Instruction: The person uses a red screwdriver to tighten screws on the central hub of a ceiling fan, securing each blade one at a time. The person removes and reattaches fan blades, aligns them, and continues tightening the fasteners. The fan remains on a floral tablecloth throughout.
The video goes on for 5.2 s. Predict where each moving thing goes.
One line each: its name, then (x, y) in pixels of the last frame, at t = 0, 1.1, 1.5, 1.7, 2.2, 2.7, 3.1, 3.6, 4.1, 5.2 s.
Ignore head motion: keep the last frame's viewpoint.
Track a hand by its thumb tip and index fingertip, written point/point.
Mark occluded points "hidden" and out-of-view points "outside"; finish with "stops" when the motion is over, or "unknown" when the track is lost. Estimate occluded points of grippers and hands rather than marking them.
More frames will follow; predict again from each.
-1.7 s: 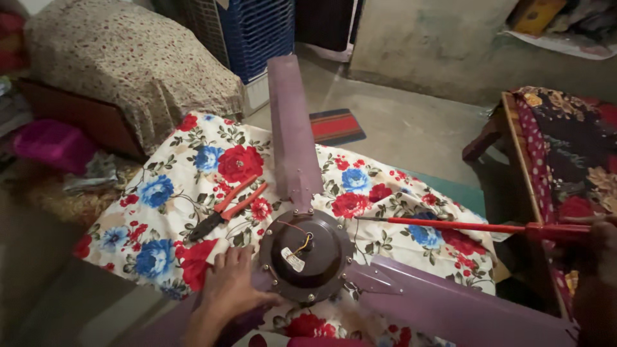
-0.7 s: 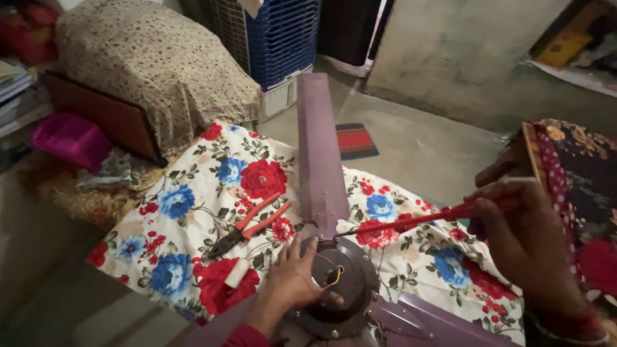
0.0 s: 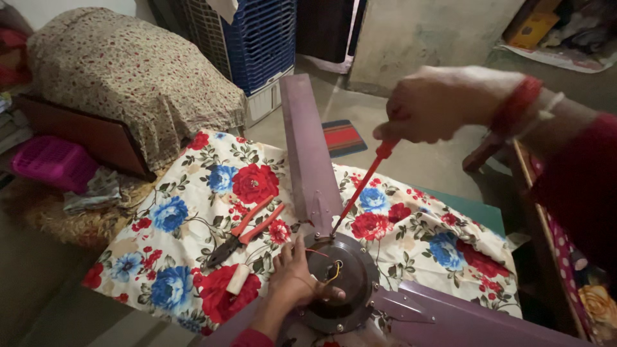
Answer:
long red screwdriver: (370, 173) (354, 172) (362, 174) (366, 174) (366, 175) (373, 177) (369, 174) (370, 179) (382, 176) (394, 181)
right hand: (377, 135)/(408, 148) (366, 133)/(379, 122) (379, 159)/(374, 143) (385, 150)/(395, 141) (399, 152)/(391, 144) (408, 161)/(398, 154) (391, 159)/(383, 148) (390, 162)/(394, 153) (409, 168)/(406, 159) (414, 177)/(411, 170)

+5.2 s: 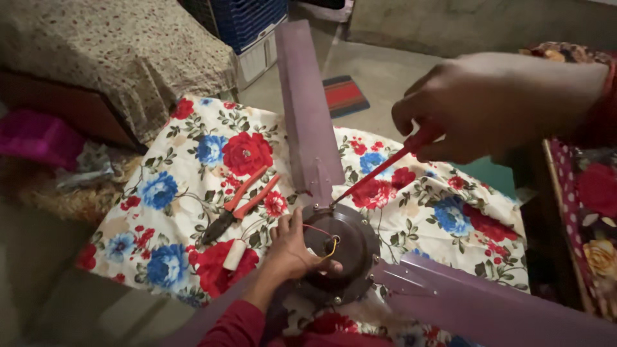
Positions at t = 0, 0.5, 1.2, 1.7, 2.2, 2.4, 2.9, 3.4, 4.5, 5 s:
long red screwdriver: (395, 158) (413, 144) (397, 156) (396, 156) (392, 153) (393, 154) (372, 156) (360, 145) (494, 228) (503, 252)
left hand: (338, 271)/(295, 205) (329, 265)/(300, 197) (326, 256)/(313, 197) (326, 257)/(313, 197) (330, 258)/(313, 197) (329, 258)/(313, 198) (326, 258)/(311, 198) (326, 258)/(311, 198) (329, 260)/(294, 200) (333, 261)/(297, 204)
right hand: (418, 153)/(414, 144) (450, 148)/(442, 132) (429, 160)/(420, 146) (427, 159)/(416, 146) (421, 155)/(409, 144) (424, 157)/(417, 145) (396, 152)/(415, 142) (378, 141)/(377, 136) (554, 189)/(552, 177) (575, 246)/(566, 237)

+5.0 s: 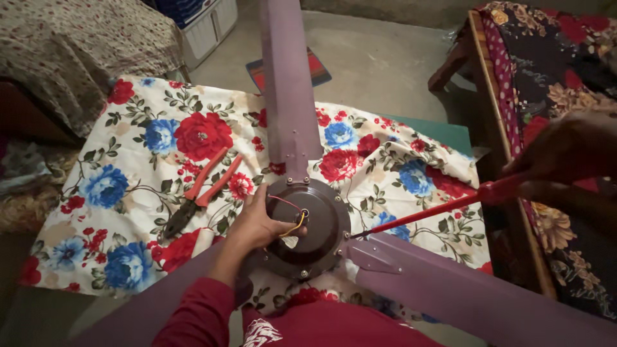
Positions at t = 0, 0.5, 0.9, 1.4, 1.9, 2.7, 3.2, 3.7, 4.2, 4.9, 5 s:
long red screwdriver: (458, 203) (455, 201) (447, 201) (440, 197) (427, 197) (423, 191) (422, 192) (427, 189) (426, 191) (404, 192) (401, 194)
left hand: (302, 235)/(260, 183) (303, 236)/(260, 183) (303, 235)/(260, 183) (300, 235)/(260, 182) (299, 233)/(258, 182) (299, 230)/(256, 178) (302, 224)/(298, 215) (304, 223)/(300, 212) (301, 226)/(301, 210) (311, 224)/(302, 214) (312, 223)/(301, 210)
right hand: (518, 189)/(510, 182) (505, 182)/(499, 177) (506, 183)/(506, 173) (472, 176)/(481, 167) (473, 193)/(455, 187) (470, 184)/(451, 164) (470, 184)/(467, 165) (473, 182)/(451, 165) (481, 180)/(458, 170) (439, 183)/(422, 144) (438, 182)/(411, 149)

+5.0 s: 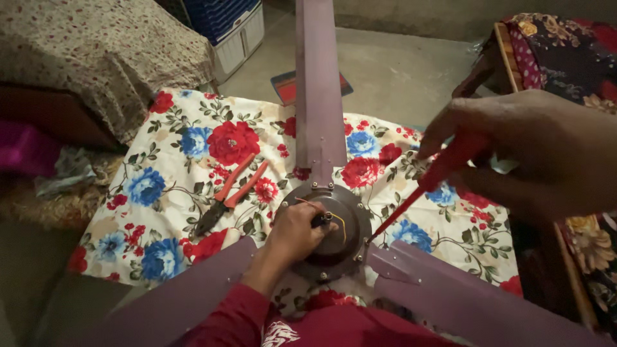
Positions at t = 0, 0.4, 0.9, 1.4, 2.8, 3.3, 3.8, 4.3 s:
long red screwdriver: (421, 190) (413, 196) (414, 192) (412, 207) (431, 266) stops
ceiling fan with purple blades: (325, 230) (325, 230) (325, 230) (325, 230) (317, 231) (325, 222) (329, 209) (305, 203)
left hand: (334, 225)/(323, 212) (334, 222)/(323, 212) (328, 218)/(318, 203) (321, 214)/(308, 201) (328, 216)/(315, 203) (335, 197)/(327, 182) (332, 183)/(327, 180) (304, 186)/(303, 169)
right hand: (457, 181)/(431, 150) (440, 189)/(423, 146) (421, 184)/(407, 166) (402, 203)/(399, 179) (390, 262)/(385, 246) (412, 307)/(397, 298) (452, 268)/(439, 267) (432, 292)/(428, 278)

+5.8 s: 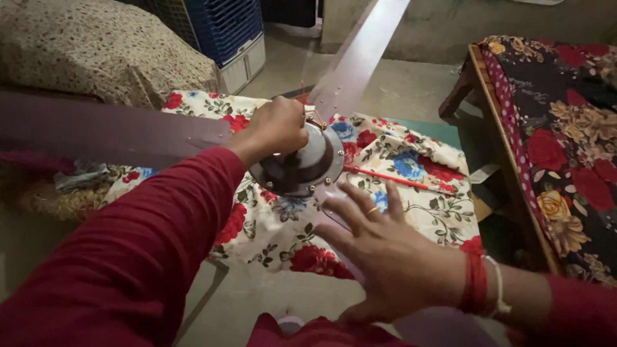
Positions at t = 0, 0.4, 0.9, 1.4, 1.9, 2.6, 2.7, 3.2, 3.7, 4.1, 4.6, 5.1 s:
long red screwdriver: (395, 180) (395, 180) (395, 180) (395, 180) (395, 180) (395, 180) (395, 180) (366, 168) (389, 133) (466, 78) (471, 70) (476, 92)
ceiling fan with purple blades: (297, 155) (296, 160) (306, 163) (303, 166) (300, 163) (296, 170) (297, 172) (302, 164) (303, 172) stops
left hand: (298, 133)/(295, 129) (295, 137)/(294, 129) (302, 143)/(303, 136) (301, 148)/(302, 141) (300, 143)/(299, 138) (301, 155)/(299, 153) (302, 156)/(301, 153) (302, 172)/(291, 152) (311, 191)/(286, 156) (322, 192)/(294, 144) stops
right hand: (351, 325)/(317, 223) (399, 276)/(374, 178) (430, 255)/(411, 159) (423, 210)/(413, 163) (340, 278)/(332, 235) (368, 220)/(367, 166) (374, 218)/(368, 168) (367, 166)/(369, 164) (396, 141)/(398, 140) (466, 57)/(467, 56) (436, 68)/(448, 60) (464, 85)/(473, 83)

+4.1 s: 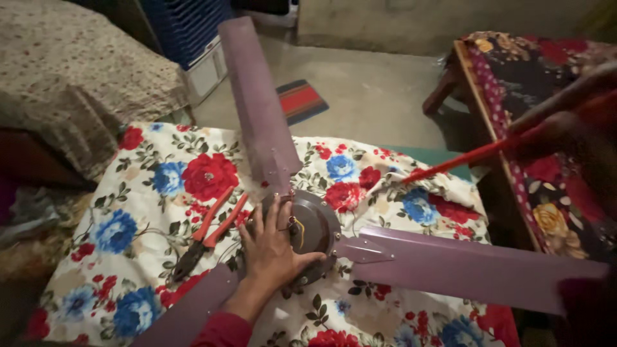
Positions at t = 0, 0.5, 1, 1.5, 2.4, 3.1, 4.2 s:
long red screwdriver: (501, 147) (507, 135) (489, 126) (443, 136) (483, 169) (421, 184) (393, 182)
right hand: (517, 141)/(515, 136) (472, 144)/(485, 132) (478, 124)/(488, 122) (429, 138)/(445, 132) (505, 145)/(504, 140) (402, 194)/(415, 173) (377, 195)/(383, 186)

